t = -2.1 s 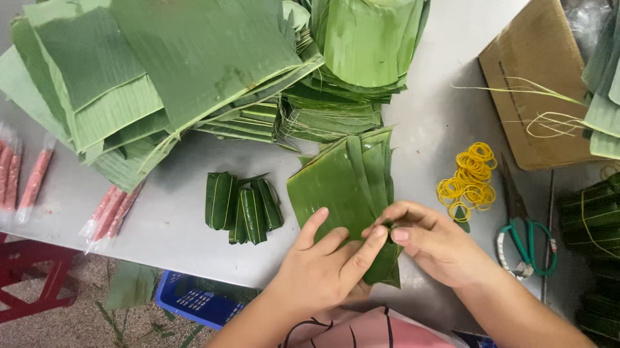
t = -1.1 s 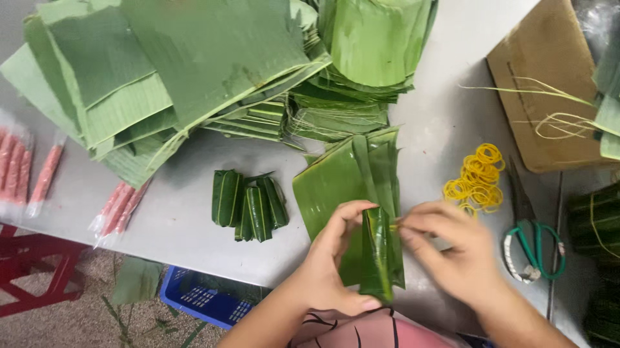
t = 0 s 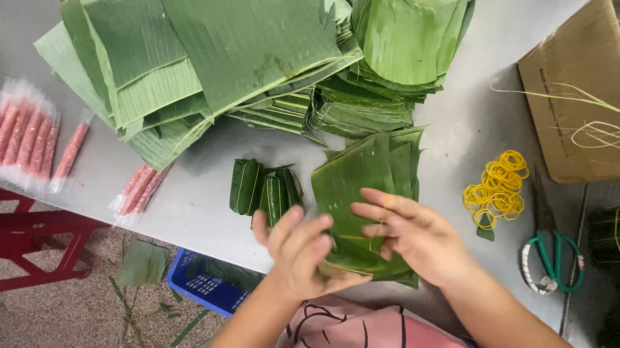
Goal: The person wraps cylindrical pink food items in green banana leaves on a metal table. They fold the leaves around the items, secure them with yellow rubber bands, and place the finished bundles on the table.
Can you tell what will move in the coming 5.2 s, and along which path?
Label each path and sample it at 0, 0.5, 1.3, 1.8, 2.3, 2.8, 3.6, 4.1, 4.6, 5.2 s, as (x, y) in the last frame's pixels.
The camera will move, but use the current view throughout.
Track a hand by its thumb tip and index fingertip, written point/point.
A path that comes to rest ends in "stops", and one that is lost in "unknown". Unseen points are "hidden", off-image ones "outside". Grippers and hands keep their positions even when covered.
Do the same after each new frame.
folded banana leaf bundle: (355, 253) (352, 227) (262, 207) (264, 206) stops
large banana leaf sheet: (250, 46) (250, 46) (245, 49) (277, 96) (103, 181) (60, 257) (353, 266) (367, 215) (334, 227) (338, 237)
pale torn banana leaf strip: hidden hidden hidden hidden (366, 118) (265, 44) (260, 48) stops
yellow rubber band: (363, 239) (348, 227) hidden hidden hidden hidden hidden hidden hidden hidden
left hand: (374, 276)/(326, 232) (368, 268)/(337, 186) (257, 243)/(255, 183) (248, 166)/(269, 140) (93, 181)/(116, 156) (96, 268)/(84, 198) (347, 264)/(360, 247) (273, 252)/(267, 260) (312, 288)/(311, 253) (230, 243)/(222, 245)
right hand: (395, 224)/(371, 199) (369, 258)/(351, 210) (287, 92)/(276, 76) (344, 162)/(339, 145) (423, 190)/(375, 181) (262, 72)/(240, 108) (351, 257)/(351, 221) (385, 206)/(382, 202) (359, 261)/(331, 239) (365, 273)/(334, 239)

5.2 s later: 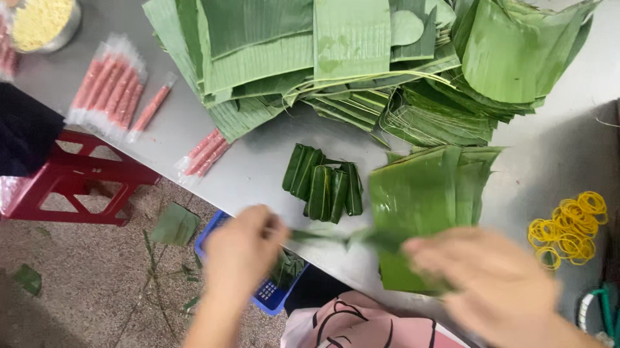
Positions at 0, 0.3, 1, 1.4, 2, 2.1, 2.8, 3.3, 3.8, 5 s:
folded banana leaf bundle: hidden hidden hidden hidden hidden hidden hidden (413, 244) (413, 243) (425, 224)
wrapped pink meat stick: hidden (203, 153) (365, 240) (413, 246) hidden hidden hidden hidden hidden hidden
large banana leaf sheet: (402, 244) (425, 207) (419, 218) (419, 218) (431, 209) (432, 206) (427, 205) hidden hidden hidden
left hand: (281, 225)/(273, 225) (211, 184)/(196, 181) (365, 244)/(367, 228) (385, 245)/(375, 251) (418, 240)/(415, 227) (417, 240)/(417, 225) (399, 300)/(402, 286) (399, 241)/(405, 228) (405, 253)/(402, 236) (444, 254)/(445, 217)
right hand: (430, 286)/(407, 245) (426, 253)/(405, 228) (420, 261)/(413, 237) (445, 252)/(457, 257) (440, 247)/(433, 230) (438, 250)/(433, 233) (436, 241)/(428, 218) (430, 254)/(429, 235) (422, 255)/(421, 234) (453, 224)/(440, 185)

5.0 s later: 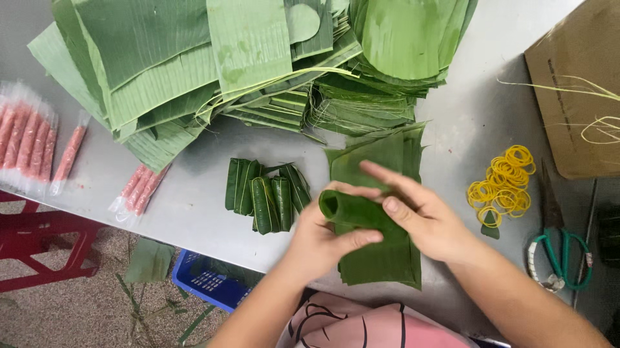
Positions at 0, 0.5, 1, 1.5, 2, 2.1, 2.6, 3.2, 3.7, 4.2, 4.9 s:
folded banana leaf bundle: (356, 211) (358, 221) (362, 237) (381, 254) (395, 267) (400, 256) (418, 261) (407, 257) (383, 285) (293, 234) (309, 253)
yellow rubber band: hidden hidden hidden hidden hidden hidden hidden (520, 176) (410, 222) (336, 224) (348, 245)
left hand: (376, 236)/(370, 201) (374, 246)/(354, 180) (381, 268)/(370, 206) (353, 256)/(402, 239) (386, 292)/(399, 228) (384, 266)/(411, 232) (414, 299)/(409, 226) (403, 298)/(386, 214) (386, 331)/(384, 221) (350, 265)/(346, 186) (374, 275)/(316, 202)
right hand: (383, 204)/(367, 169) (371, 268)/(355, 218) (376, 282)/(370, 219) (370, 262)/(366, 245) (410, 240)/(397, 226) (421, 242)/(412, 231) (435, 230)/(412, 223) (526, 184)/(534, 181) (406, 234)/(402, 238) (357, 270)/(358, 261) (379, 256)/(350, 229)

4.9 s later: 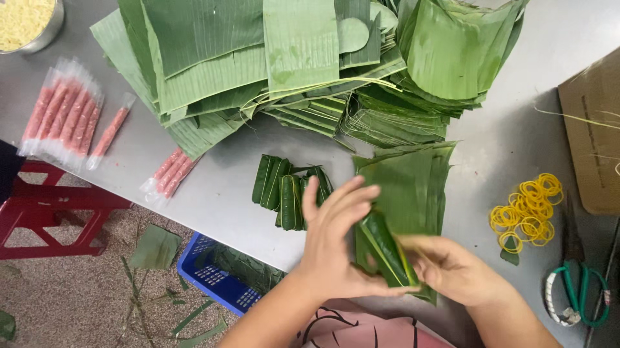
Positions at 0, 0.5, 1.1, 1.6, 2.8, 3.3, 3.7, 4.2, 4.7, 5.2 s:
folded banana leaf bundle: (387, 249) (361, 266) (240, 189) (248, 191) stops
pale torn banana leaf strip: (301, 44) (301, 44) (303, 46) (340, 168) (274, 191) (166, 168) (371, 189) (387, 258) (396, 258) (393, 216)
yellow rubber band: (382, 253) (365, 259) hidden hidden hidden hidden hidden hidden hidden hidden
left hand: (407, 286)/(365, 206) (354, 326)/(366, 219) (243, 198)/(221, 164) (349, 201)/(353, 187) (285, 197)/(303, 177) (184, 185)/(201, 168) (361, 242)/(382, 218) (380, 234)/(394, 237) (378, 273)/(376, 257) (180, 162)/(169, 149)
right hand: (409, 269)/(379, 238) (386, 225)/(365, 228) (332, 97)/(320, 80) (385, 229)/(371, 206) (395, 264)/(390, 269) (453, 272)/(455, 245) (416, 228)/(460, 152) (401, 339)/(385, 272) (412, 265)/(407, 244) (392, 260)/(375, 236)

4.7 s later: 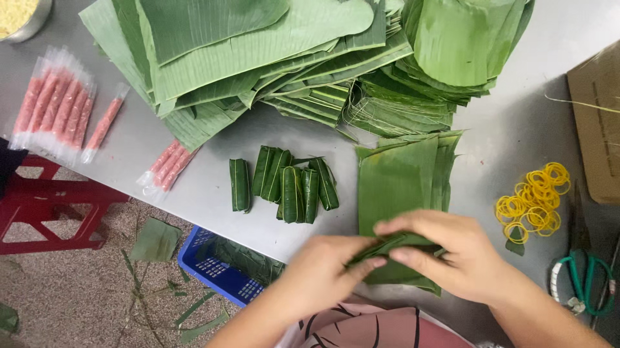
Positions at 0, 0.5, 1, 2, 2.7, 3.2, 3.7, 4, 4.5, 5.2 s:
folded banana leaf bundle: hidden hidden hidden hidden (398, 192) (393, 236) (393, 232) (394, 216) (389, 198) (386, 194)
wrapped pink meat stick: (163, 159) (163, 157) (325, 218) (400, 225) hidden hidden hidden hidden hidden hidden
pale torn banana leaf strip: (392, 247) (390, 205) (392, 206) (393, 204) hidden hidden hidden hidden hidden hidden
left hand: (375, 263)/(373, 247) (169, 156)/(157, 142) (313, 225)/(311, 203) (387, 248)/(385, 227) (388, 201)/(392, 181) (380, 271)/(385, 252) (382, 251)/(389, 228) (384, 228)/(383, 213) (380, 212)/(382, 190) (394, 216)/(386, 180)
right hand: (409, 254)/(404, 233) (388, 250)/(372, 226) (397, 240)/(387, 204) (408, 249)/(404, 228) (408, 213)/(402, 194) (407, 254)/(399, 235) (399, 253)/(399, 228) (399, 228)/(399, 206) (396, 211)/(397, 188) (411, 210)/(413, 161)

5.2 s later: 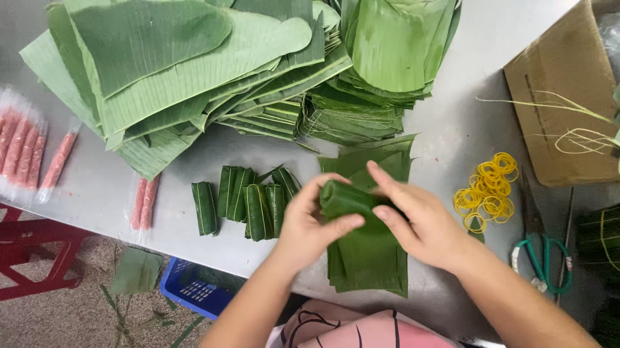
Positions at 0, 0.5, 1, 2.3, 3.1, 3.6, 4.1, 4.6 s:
folded banana leaf bundle: (351, 201) (353, 229) (371, 248) (396, 282) (410, 290) (376, 259) (331, 221) (295, 204)
yellow rubber band: hidden hidden hidden hidden (488, 179) (402, 241) (345, 238) (344, 252)
left hand: (359, 223)/(349, 187) (365, 234)/(359, 205) (367, 301)/(359, 199) (386, 331)/(387, 237) (410, 329)/(409, 247) (382, 312)/(381, 219) (354, 270)/(326, 184) (308, 240)/(308, 182)
right hand: (377, 214)/(374, 166) (375, 265)/(358, 230) (382, 297)/(371, 224) (401, 249)/(386, 231) (477, 192)/(486, 180) (417, 242)/(419, 238) (379, 295)/(382, 290) (375, 320)/(379, 305)

